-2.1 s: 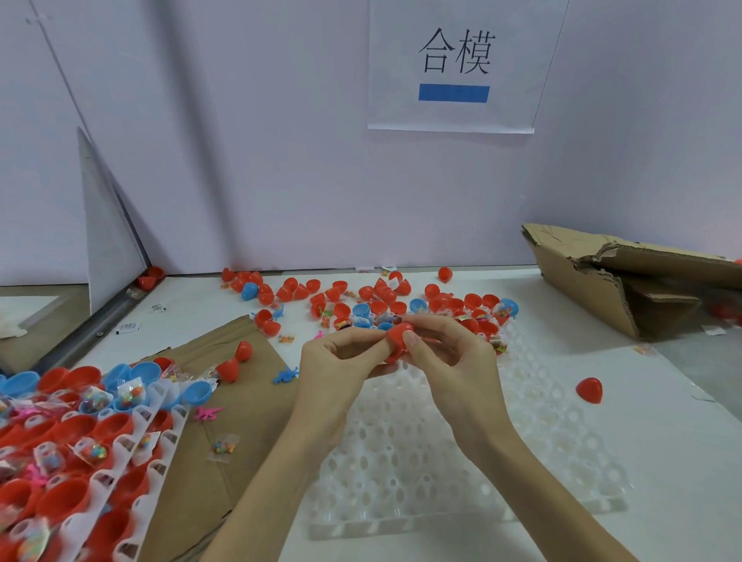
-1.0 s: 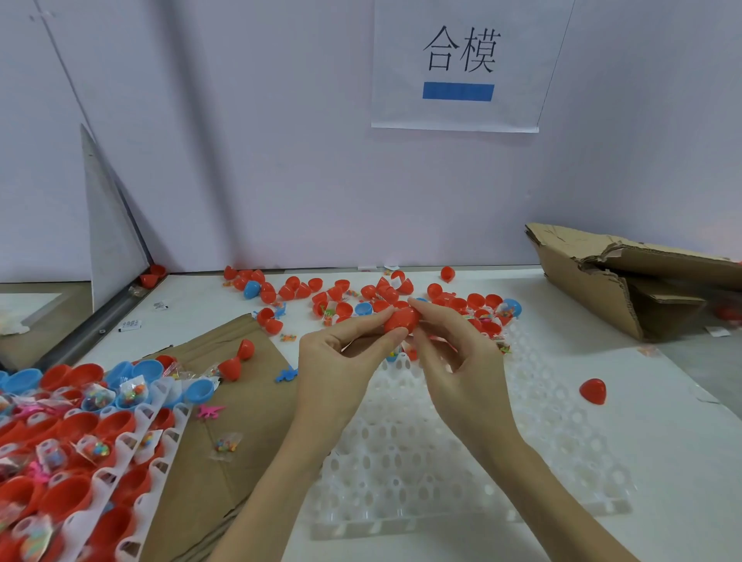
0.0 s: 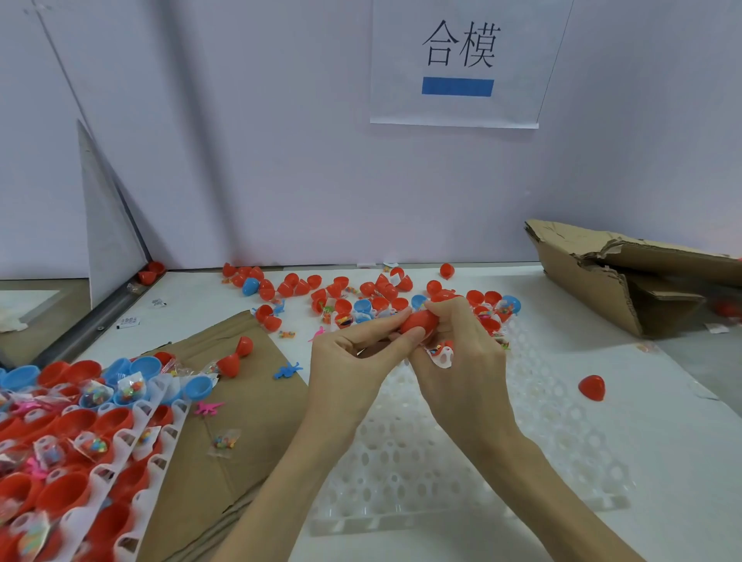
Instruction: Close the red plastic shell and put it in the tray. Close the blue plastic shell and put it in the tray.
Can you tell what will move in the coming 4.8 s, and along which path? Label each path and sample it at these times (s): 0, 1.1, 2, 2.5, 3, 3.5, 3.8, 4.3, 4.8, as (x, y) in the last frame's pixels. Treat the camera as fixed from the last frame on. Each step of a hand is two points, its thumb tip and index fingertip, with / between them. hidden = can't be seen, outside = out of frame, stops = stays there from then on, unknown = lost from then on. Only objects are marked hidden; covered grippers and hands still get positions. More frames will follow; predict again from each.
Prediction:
red plastic egg shell: (420, 323) (419, 323) (415, 319) (411, 319) (424, 317) (616, 239) (688, 245) hidden hidden
left hand: (418, 330)/(411, 305) (425, 330)/(411, 306) (409, 320)/(399, 298) (411, 322)/(405, 309) (374, 301)/(383, 305) (320, 302)/(351, 319) (343, 319)/(353, 320) (392, 353)/(394, 334) (399, 351)/(394, 339)
right hand: (404, 338)/(425, 313) (412, 335)/(421, 303) (408, 334)/(412, 299) (406, 335)/(412, 301) (409, 323)/(409, 312) (546, 209)/(518, 227) (472, 293)/(459, 296) (429, 332)/(423, 334) (428, 329)/(420, 329)

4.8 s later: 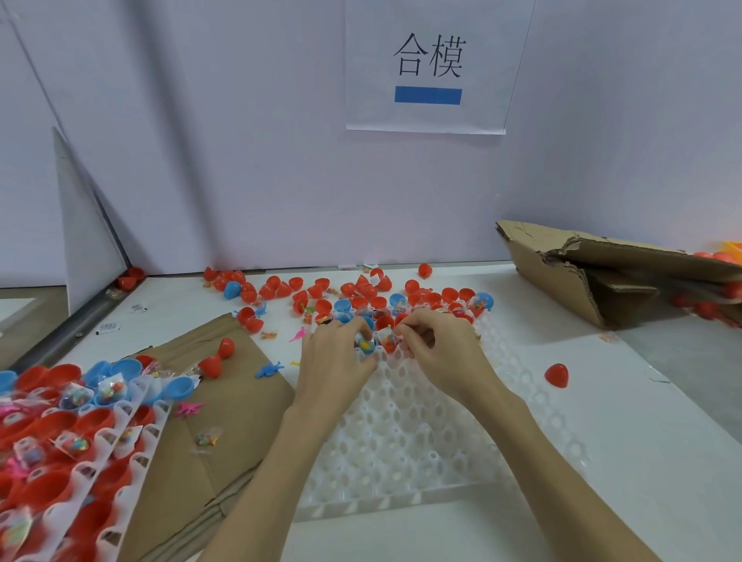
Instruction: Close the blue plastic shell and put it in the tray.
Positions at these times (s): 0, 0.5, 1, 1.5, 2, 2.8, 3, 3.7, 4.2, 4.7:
blue plastic egg shell: (365, 345) (368, 342) (395, 326) (388, 320) (378, 322) (378, 313) (379, 315) (378, 312) (386, 316) (385, 318)
left hand: (376, 347)/(372, 336) (371, 336)/(370, 327) (389, 347)/(395, 328) (378, 328)/(383, 315) (373, 320)/(358, 306) (379, 331)/(372, 306) (378, 330)/(361, 300) (377, 326)/(365, 298) (383, 334)/(377, 302) (388, 335)/(366, 285)
right hand: (402, 325)/(396, 326) (401, 325)/(394, 331) (408, 314)/(395, 306) (394, 316)/(393, 296) (387, 319)/(382, 298) (388, 311)/(388, 292) (391, 309)/(387, 297) (387, 309)/(382, 294) (366, 323)/(378, 298) (368, 321)/(376, 302)

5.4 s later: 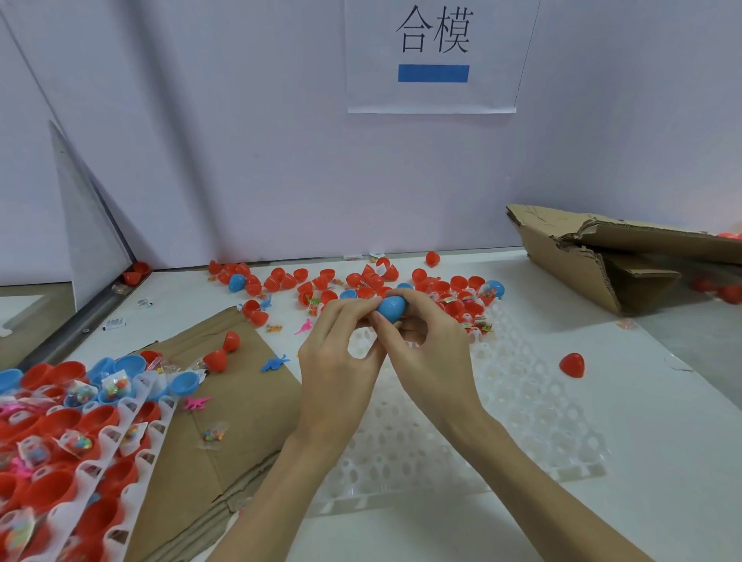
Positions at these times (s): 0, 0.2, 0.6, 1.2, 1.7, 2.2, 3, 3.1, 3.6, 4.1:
blue plastic egg shell: (392, 308) (392, 310) (393, 314) (382, 299) (383, 305) (393, 312) (378, 300) (386, 303) (394, 306) (395, 307)
left hand: (384, 329)/(373, 302) (386, 330)/(375, 304) (387, 332)/(380, 306) (384, 314)/(371, 286) (391, 319)/(377, 294) (388, 330)/(379, 305) (367, 300)/(374, 295) (372, 300)/(390, 302) (384, 310)/(393, 305) (384, 313)/(393, 310)
right hand: (372, 317)/(385, 292) (373, 318)/(382, 295) (381, 320)/(377, 307) (403, 297)/(392, 272) (387, 302)/(385, 279) (382, 321)/(378, 307) (374, 323)/(383, 273) (374, 323)/(387, 276) (381, 321)/(393, 286) (385, 323)/(390, 289)

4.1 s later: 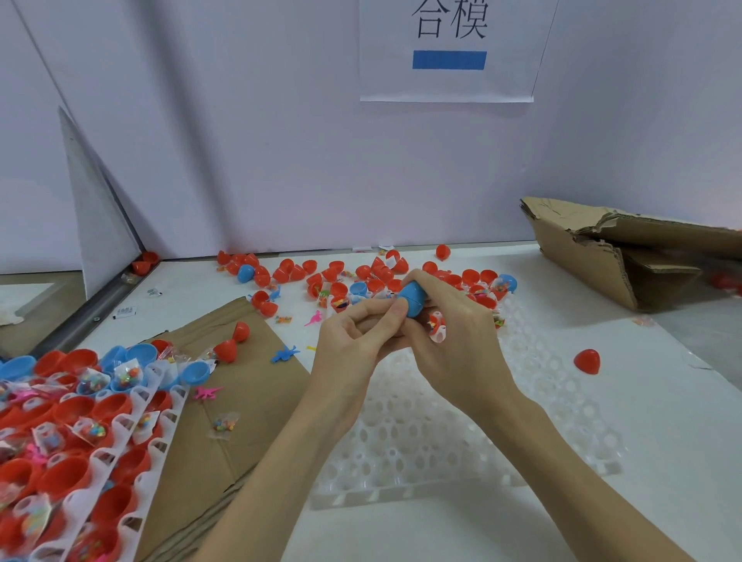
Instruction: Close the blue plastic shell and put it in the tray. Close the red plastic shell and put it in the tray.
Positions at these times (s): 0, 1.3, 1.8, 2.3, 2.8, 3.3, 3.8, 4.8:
blue plastic egg shell: (412, 299) (407, 300) (407, 297) (394, 301) (398, 305) (525, 224) (663, 212) hidden
left hand: (399, 305)/(406, 303) (391, 294)/(404, 298) (387, 296)/(416, 303) (372, 290)/(406, 302) (392, 299)/(391, 304) (328, 281)/(350, 295) (333, 299)/(337, 297) (341, 306)/(342, 291)
right hand: (399, 315)/(404, 280) (398, 318)/(411, 282) (395, 318)/(409, 273) (389, 320)/(400, 279) (385, 323)/(397, 278) (546, 220)/(485, 229) (496, 265)/(461, 277) (440, 290)/(426, 305)

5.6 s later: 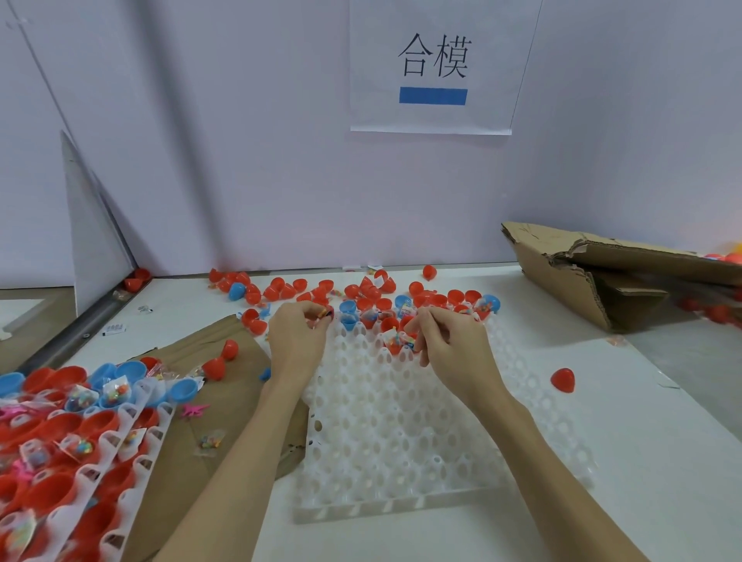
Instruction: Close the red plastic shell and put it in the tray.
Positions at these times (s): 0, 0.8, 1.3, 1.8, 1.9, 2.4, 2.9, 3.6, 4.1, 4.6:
red plastic egg shell: (325, 314) (390, 328) (385, 323) (373, 323) (374, 323) (371, 327) stops
left hand: (326, 311)/(321, 304) (375, 334)/(383, 329) (363, 332)/(379, 323) (369, 326)/(360, 317) (363, 322)/(362, 316) (358, 324)/(361, 311) (375, 330)/(370, 299) (376, 334)/(371, 316) (368, 326)/(370, 312) (369, 327)/(364, 307)
right hand: (422, 311)/(408, 330) (398, 319)/(392, 313) (399, 316)/(395, 300) (382, 323)/(373, 305) (383, 321)/(374, 304) (375, 329)/(372, 313) (387, 313)/(378, 307) (384, 315)/(378, 310) (385, 316)/(378, 307) (381, 322)/(376, 305)

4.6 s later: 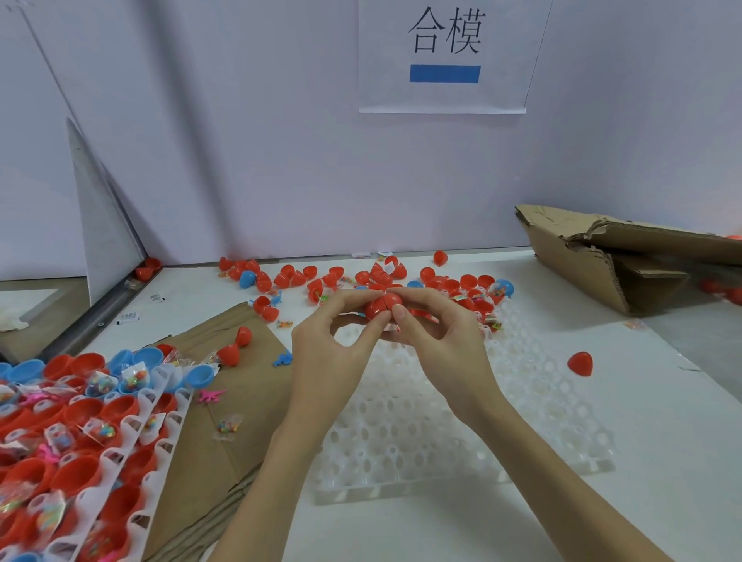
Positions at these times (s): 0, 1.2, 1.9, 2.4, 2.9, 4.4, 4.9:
red plastic egg shell: (384, 307) (382, 307) (384, 308) (383, 313) (394, 315) (390, 306) (398, 299)
left hand: (385, 311)/(380, 291) (390, 319)/(377, 290) (393, 319)/(376, 290) (393, 324)/(378, 292) (393, 330)/(392, 306) (393, 321)/(376, 288) (380, 303)/(384, 290)
right hand: (397, 305)/(392, 288) (399, 307)/(392, 292) (400, 304)/(396, 289) (395, 309)/(391, 293) (375, 324)/(379, 317) (372, 321)/(377, 293) (408, 299)/(387, 287)

